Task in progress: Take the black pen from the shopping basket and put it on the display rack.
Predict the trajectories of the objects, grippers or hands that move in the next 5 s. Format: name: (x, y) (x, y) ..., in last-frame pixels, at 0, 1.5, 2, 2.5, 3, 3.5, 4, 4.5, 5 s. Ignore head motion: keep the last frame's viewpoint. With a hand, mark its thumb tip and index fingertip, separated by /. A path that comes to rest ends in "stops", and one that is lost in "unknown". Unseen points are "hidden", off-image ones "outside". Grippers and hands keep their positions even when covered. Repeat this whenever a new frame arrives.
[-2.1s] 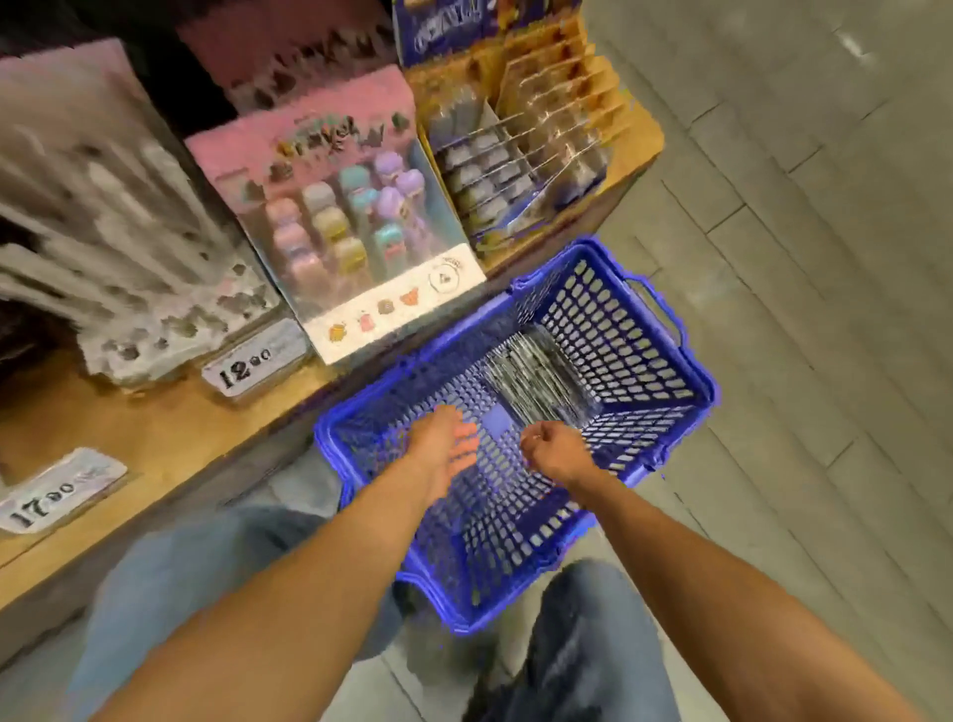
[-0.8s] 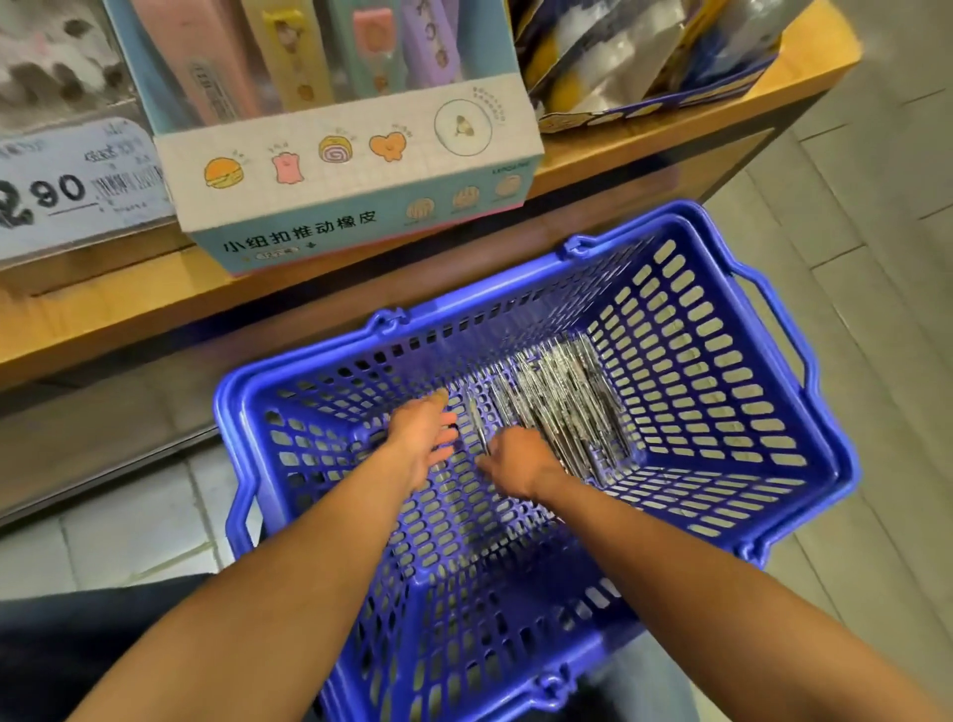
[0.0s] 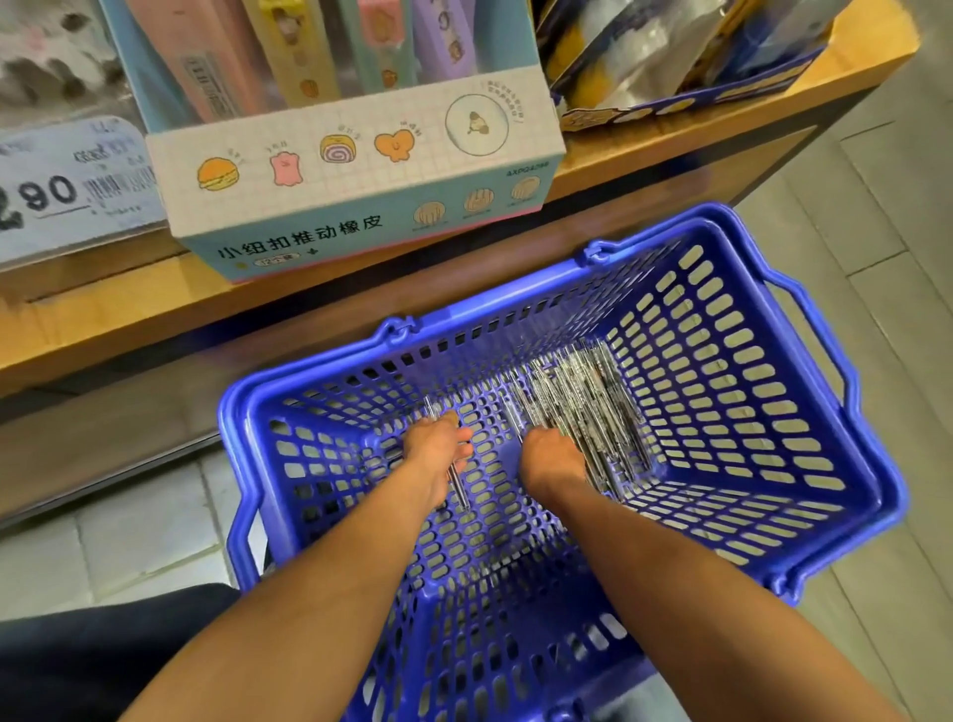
bundle of black pens: (447, 459) (449, 460) (454, 461) (452, 463) (459, 458) (452, 464) (466, 462) (467, 456) (468, 454)
left hand: (446, 423)/(447, 418) (455, 428)/(447, 429) (479, 413)/(440, 428) (470, 428)/(449, 438) (491, 415)/(450, 430) (471, 428)/(459, 440) (486, 404)/(471, 429) (486, 437)/(472, 434) (499, 422)/(478, 433)
right hand: (536, 458)/(538, 447) (539, 437)/(544, 435) (482, 455)/(487, 456) (550, 436)/(552, 426) (481, 457)/(488, 458) (564, 446)/(569, 441) (485, 431)/(484, 431) (561, 433)/(556, 421) (478, 467)/(476, 457)

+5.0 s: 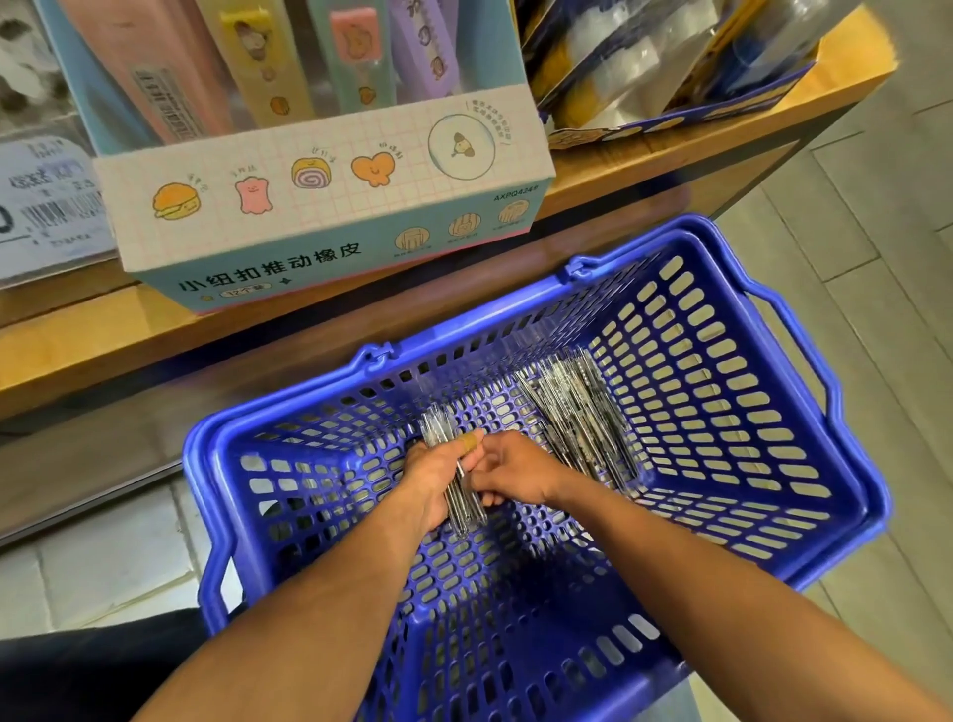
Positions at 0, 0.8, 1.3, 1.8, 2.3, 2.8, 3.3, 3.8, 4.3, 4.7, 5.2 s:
left hand: (485, 437)/(465, 447) (493, 427)/(471, 444) (508, 434)/(489, 441) (477, 447)/(421, 444) (486, 437)/(472, 451) (474, 448)/(467, 451) (485, 444)/(475, 450) (484, 435)/(494, 445) (475, 447)/(476, 446) (483, 420)/(477, 434) (479, 448)/(482, 450)
right hand: (465, 484)/(463, 475) (500, 429)/(500, 423) (489, 440)/(483, 448) (491, 460)/(510, 444) (455, 472)/(463, 468) (560, 458)/(560, 439) (500, 459)/(502, 447) (468, 451)/(471, 449) (523, 447)/(523, 433) (462, 472)/(468, 456) (559, 429)/(559, 417)

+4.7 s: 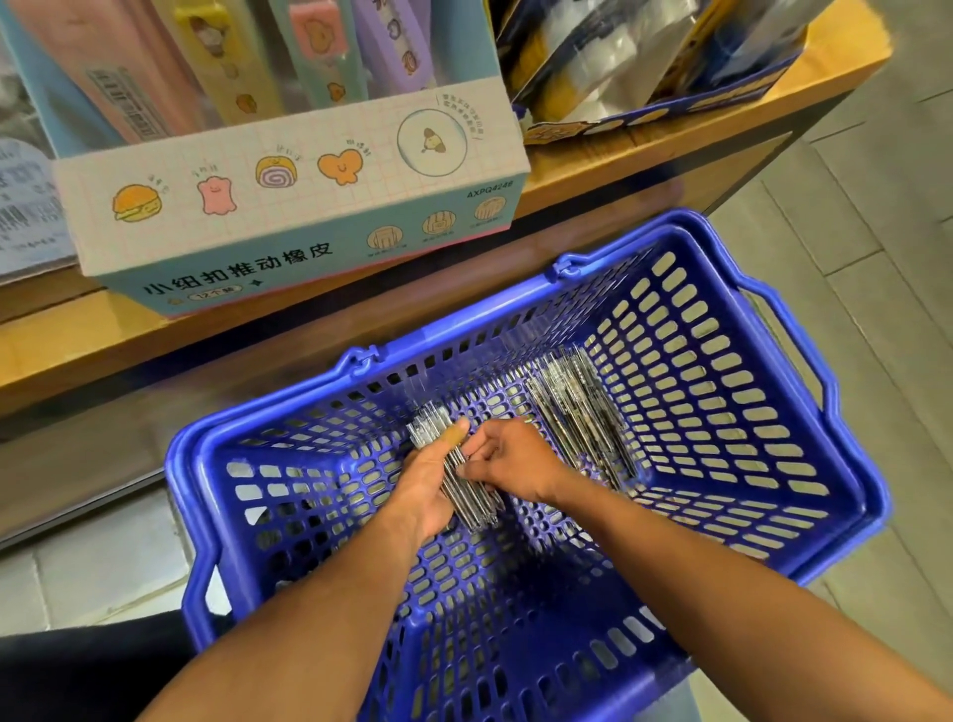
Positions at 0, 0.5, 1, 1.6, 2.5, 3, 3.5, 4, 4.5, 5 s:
bundle of black pens: (457, 469) (455, 476) (463, 471) (455, 473) (421, 506) hidden hidden hidden hidden hidden
black pen: hidden hidden hidden (547, 403) (664, 530) hidden hidden hidden hidden hidden
left hand: (477, 420)/(473, 434) (474, 449)/(477, 451) (480, 430)/(487, 443) (477, 448)/(481, 450) (475, 473)/(465, 476) unknown
right hand: (457, 473)/(463, 457) (556, 429)/(556, 416) (474, 464)/(480, 451) (544, 408)/(545, 398) (660, 491)/(682, 501) unknown

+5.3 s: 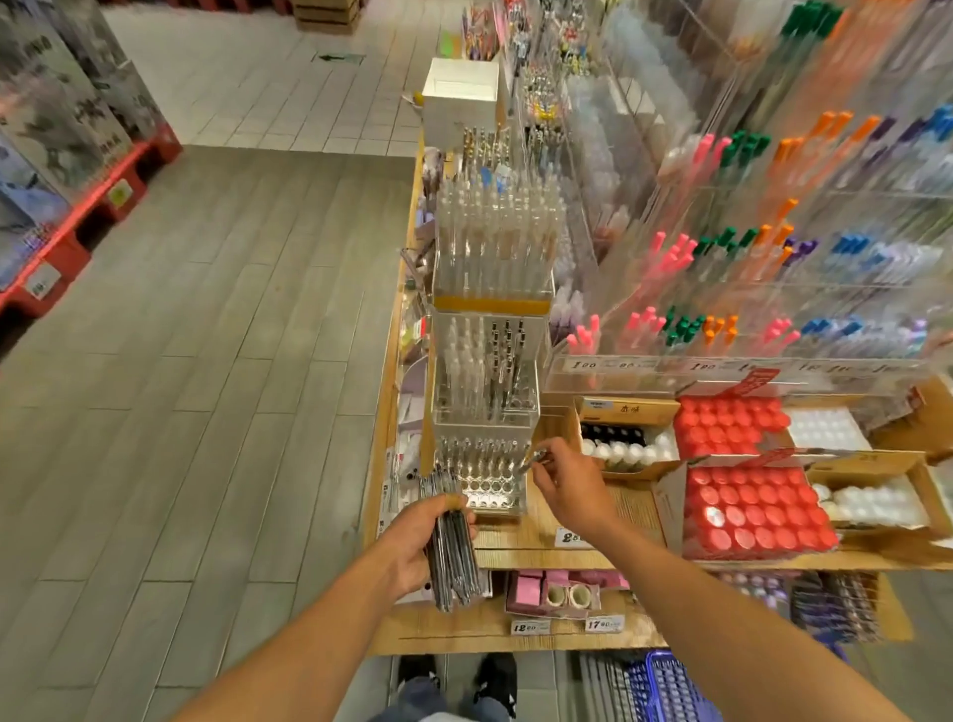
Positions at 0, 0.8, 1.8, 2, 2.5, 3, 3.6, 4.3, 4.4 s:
black pen: hidden (496, 535) (522, 458) (519, 462) hidden hidden hidden hidden hidden
black pen: hidden hidden hidden hidden (483, 522) (511, 467) (506, 452) hidden hidden
left hand: (469, 504)/(472, 504) (497, 514)/(477, 507) (481, 525)/(471, 519) (482, 523)/(473, 518) (488, 526)/(470, 512) (472, 514)/(478, 517) (468, 519)/(472, 523) (474, 524)/(462, 515) (476, 524)/(460, 511)
right hand: (533, 464)/(533, 453) (482, 483)/(486, 488) (513, 457)/(520, 451) (511, 460)/(517, 453) (474, 486)/(484, 480) (524, 422)/(527, 421) (504, 447)/(507, 440) (476, 468)/(478, 459) (466, 474)/(473, 466)

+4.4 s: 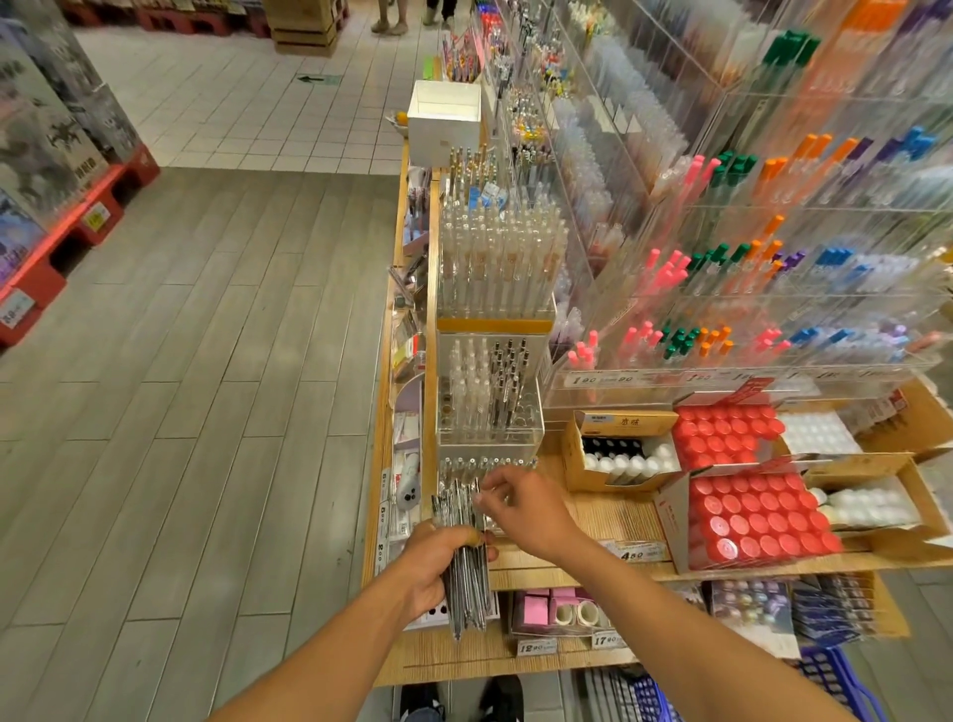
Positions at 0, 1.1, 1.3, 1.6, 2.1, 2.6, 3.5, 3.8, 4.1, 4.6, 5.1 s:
black pen: hidden hidden hidden hidden hidden (492, 539) (488, 473) (486, 470) hidden hidden hidden
left hand: (485, 547)/(467, 533) (474, 547)/(477, 548) (472, 543)/(469, 540) (471, 548)/(461, 538) (480, 542)/(457, 527) (498, 542)/(494, 527) (475, 542)/(465, 534) (472, 536)/(451, 524) (475, 536)/(447, 519) (484, 538)/(468, 520) (488, 524)/(471, 510)
right hand: (473, 495)/(480, 486) (510, 456)/(507, 445) (500, 465)/(497, 455) (497, 472)/(494, 462) (491, 479)/(491, 468) (486, 500)/(495, 496) (487, 459)/(491, 447) (479, 461)/(484, 455) (474, 474)/(480, 470) (455, 498)/(463, 482) (467, 490)/(472, 485)

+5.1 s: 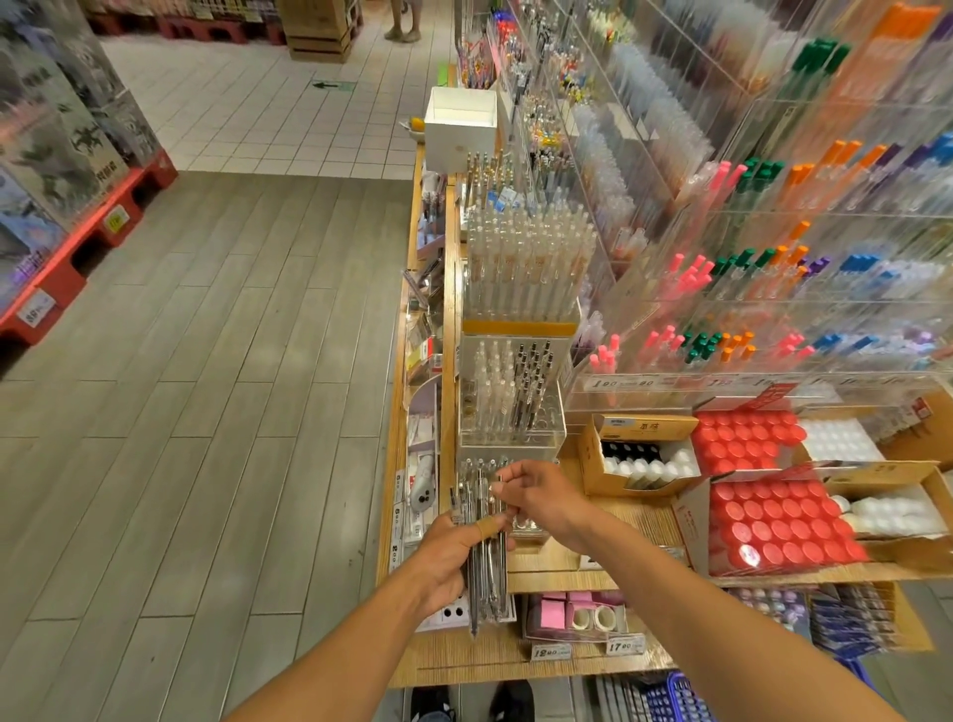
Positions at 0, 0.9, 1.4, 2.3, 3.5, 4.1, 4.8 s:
bundle of black pens: (485, 551) (456, 562) (456, 557) (460, 552) (442, 557) (441, 558) (429, 563)
black pen: (500, 533) (500, 466) (496, 466) hidden hidden hidden hidden
black pen: hidden hidden hidden (474, 519) (488, 462) hidden hidden
left hand: (512, 525)/(492, 511) (474, 534)/(468, 529) (473, 531)/(465, 528) (486, 524)/(477, 519) (459, 529)/(463, 531) (471, 523)/(469, 523) (450, 529)/(440, 522)
right hand: (490, 491)/(495, 486) (502, 452)/(495, 450) (493, 456)/(488, 452) (476, 470)/(473, 458) (488, 453)/(488, 450) (476, 471)/(475, 470) (495, 437)/(495, 428)

